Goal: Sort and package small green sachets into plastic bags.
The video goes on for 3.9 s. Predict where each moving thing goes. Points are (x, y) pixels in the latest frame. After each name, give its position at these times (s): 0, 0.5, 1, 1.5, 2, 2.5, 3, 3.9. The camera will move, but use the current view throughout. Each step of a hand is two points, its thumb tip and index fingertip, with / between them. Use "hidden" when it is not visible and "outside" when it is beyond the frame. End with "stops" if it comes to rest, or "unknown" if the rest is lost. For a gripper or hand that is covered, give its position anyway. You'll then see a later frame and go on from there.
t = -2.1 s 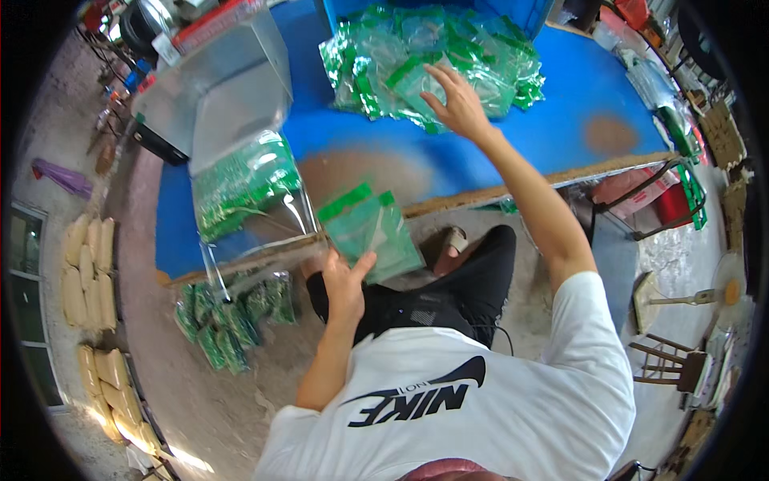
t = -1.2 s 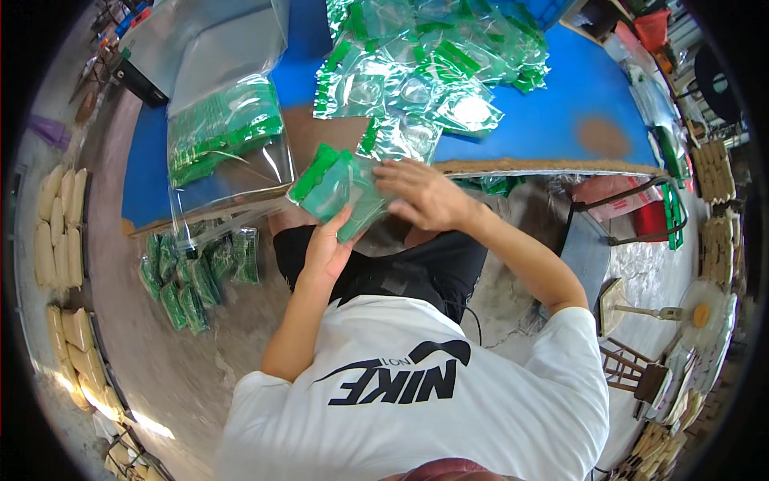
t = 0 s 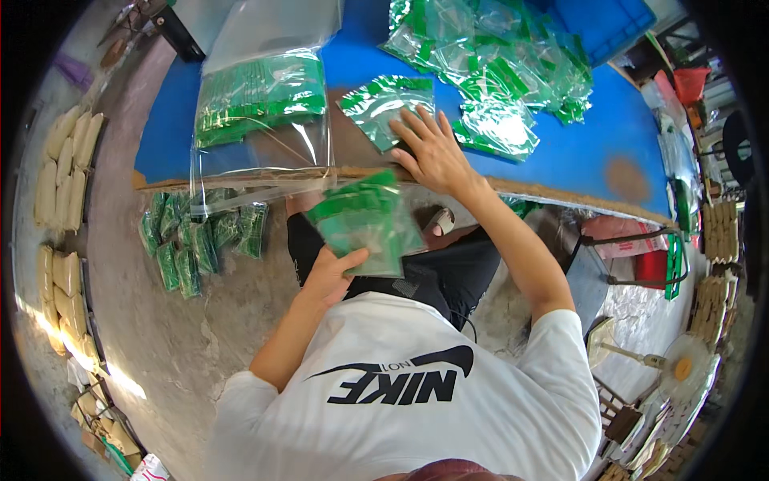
stack of green sachets: (367, 224) (348, 189) (374, 190) (375, 194) (356, 185) (363, 181) (361, 175) (349, 178)
small bunch of green sachets: (496, 127) (496, 127) (489, 125) (492, 80) (510, 121) (510, 121) (510, 121) hidden
few overlapping green sachets: (387, 108) (392, 124) hidden hidden hidden hidden hidden hidden
left hand: (366, 244)/(364, 221) (353, 205)/(356, 192) (373, 216)/(374, 198) (369, 223)/(373, 205) (359, 208)/(359, 191) (357, 206)/(368, 199) (359, 202)/(363, 190) (341, 206)/(354, 181)
right hand: (396, 152)/(396, 124) (412, 165)/(408, 140) (498, 132)/(519, 105) (492, 93)/(480, 101) (433, 157)/(441, 134) (413, 199)/(405, 170) (432, 164)/(431, 137) (410, 153)/(404, 166)

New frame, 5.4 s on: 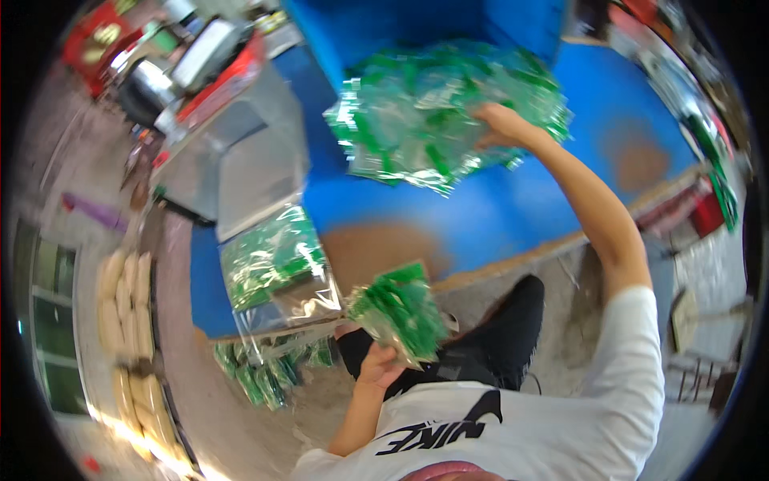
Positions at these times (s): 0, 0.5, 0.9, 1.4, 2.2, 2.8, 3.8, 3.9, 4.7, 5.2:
stack of green sachets: (399, 313) (412, 306) (391, 308) (371, 312) (379, 297) (382, 312) (379, 308) (378, 309) (379, 312) (364, 319)
handful of green sachets: (469, 130) (456, 114) (448, 209) (448, 209) (448, 209) (448, 209) hidden hidden hidden hidden
clear sachet with green header: hidden hidden hidden hidden hidden hidden hidden hidden (403, 199) (381, 239)
left hand: (391, 350)/(400, 321) (409, 340)/(414, 313) (395, 339)/(395, 319) (375, 343)/(376, 317) (377, 333)/(378, 310) (386, 331)/(388, 310) (374, 339)/(390, 314) (375, 338)/(389, 315) (377, 342)/(383, 317) (353, 365)/(364, 341)
right hand: (480, 150)/(477, 122) (475, 109)/(473, 112) (445, 171)/(458, 144) (432, 264)/(429, 233) (405, 215)/(402, 195) (413, 315)/(405, 286) (412, 292)/(419, 276) (413, 282)/(416, 267) (409, 278)/(416, 271) (392, 248)/(406, 232)

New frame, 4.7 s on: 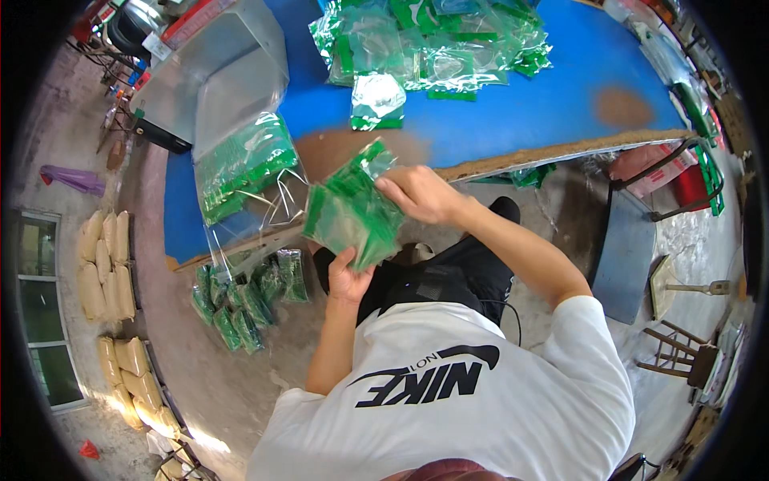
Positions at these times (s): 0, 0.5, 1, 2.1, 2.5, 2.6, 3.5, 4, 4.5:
stack of green sachets: (353, 216) (338, 228) (347, 215) (361, 213) (355, 217) (354, 217) (337, 212) (341, 246) (354, 231)
clear sachet with green header: (379, 101) (356, 142) hidden hidden hidden hidden hidden hidden hidden
left hand: (351, 250)/(357, 226) (326, 279)/(338, 253) (342, 256)/(350, 231) (349, 257)/(356, 232) (341, 263)/(349, 236) (345, 260)/(351, 234) (331, 259)/(340, 224) (323, 290)/(333, 253) (335, 274)/(351, 251)
right hand: (384, 178)/(391, 174) (367, 153)/(381, 139) (386, 146)/(390, 121) (436, 138)/(450, 124) (428, 179)/(416, 173) (403, 181)/(396, 179) (382, 186)/(385, 179) (373, 135)/(371, 111) (396, 125)/(417, 111)

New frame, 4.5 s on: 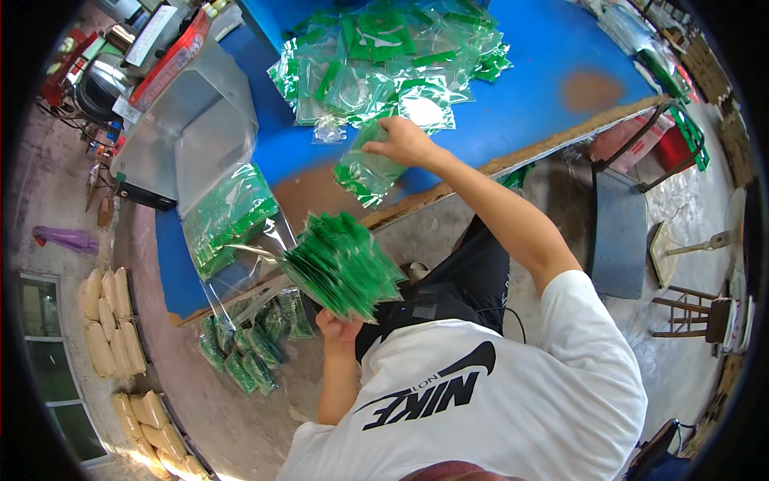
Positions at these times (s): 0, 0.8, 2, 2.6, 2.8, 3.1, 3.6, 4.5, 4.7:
stack of green sachets: (341, 266) (314, 170) (322, 185) (318, 184) (321, 176) (328, 183) (334, 183) (352, 241) (349, 259)
left hand: (330, 310)/(341, 286) (334, 209)/(304, 172) (297, 171)/(274, 140) (265, 178)/(303, 157) (268, 198)/(297, 164) (350, 204)/(319, 170) (358, 212)/(329, 174) (304, 254)/(300, 203) (330, 259)/(304, 215)
right hand: (365, 153)/(384, 135) (345, 209)/(338, 127) (342, 209)/(337, 153) (335, 207)/(338, 139) (336, 207)/(340, 140) (351, 214)/(340, 151) (357, 216)/(348, 161) (370, 241)/(355, 213) (361, 270)/(359, 198)

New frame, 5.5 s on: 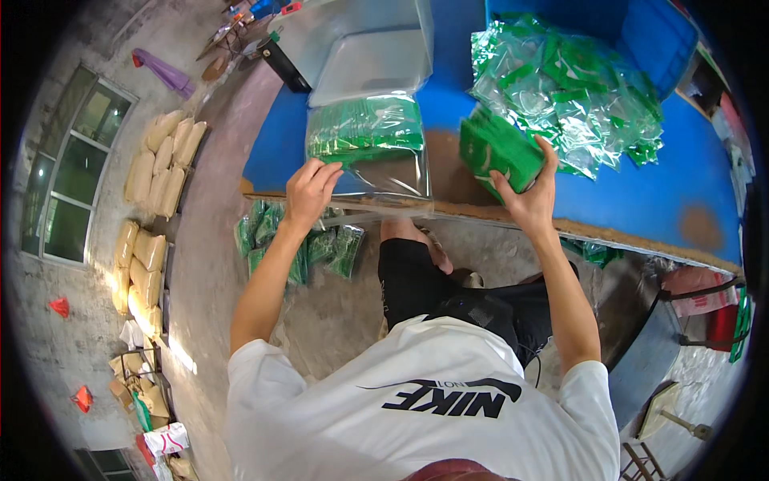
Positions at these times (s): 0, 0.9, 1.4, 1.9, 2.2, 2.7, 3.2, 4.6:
stack of green sachets: (501, 152) (429, 140) (402, 128) hidden hidden hidden hidden hidden
large clear bag of green sachets: (367, 139) (406, 169) (393, 166) (414, 156) (422, 158) (432, 167) (436, 168) (423, 155)
left hand: (338, 173)/(337, 165) (417, 145)/(402, 127) (344, 135)/(361, 129) (354, 117)/(386, 114) (374, 117)/(394, 113) (400, 166)/(389, 120) (445, 170)/(456, 141) (381, 253)/(368, 242)
right hand: (495, 173)/(538, 136) (436, 140)/(443, 143) (404, 129)/(424, 142) (431, 140)/(461, 123) (443, 151)/(471, 134) (424, 212)/(442, 162) (448, 212)/(449, 203) (392, 245)/(390, 235)

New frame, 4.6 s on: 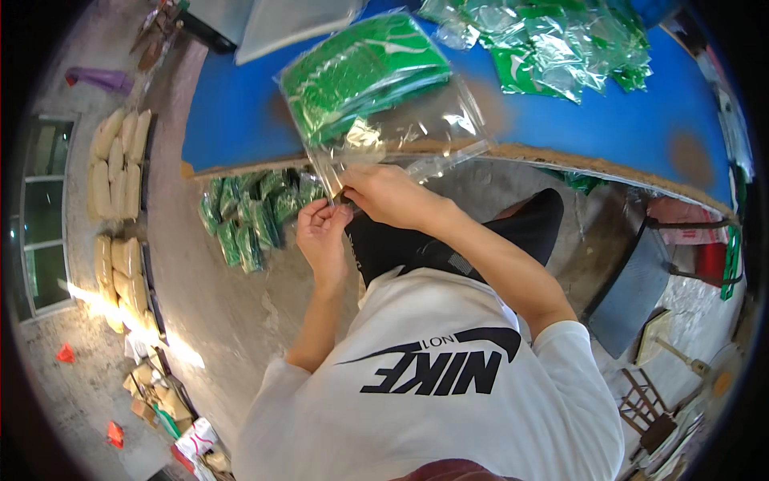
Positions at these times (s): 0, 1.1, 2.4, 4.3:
large clear bag of green sachets: (370, 90) (405, 103) (369, 29) (381, 133)
thin adhesive backing strip: (408, 168) (621, 265) hidden hidden
left hand: (340, 209)/(324, 199) (365, 85)/(332, 53) (210, 20)/(222, 16) (339, 119)/(292, 102)
right hand: (350, 199)/(345, 188) (631, 275)/(628, 269) outside (386, 102)/(411, 60)

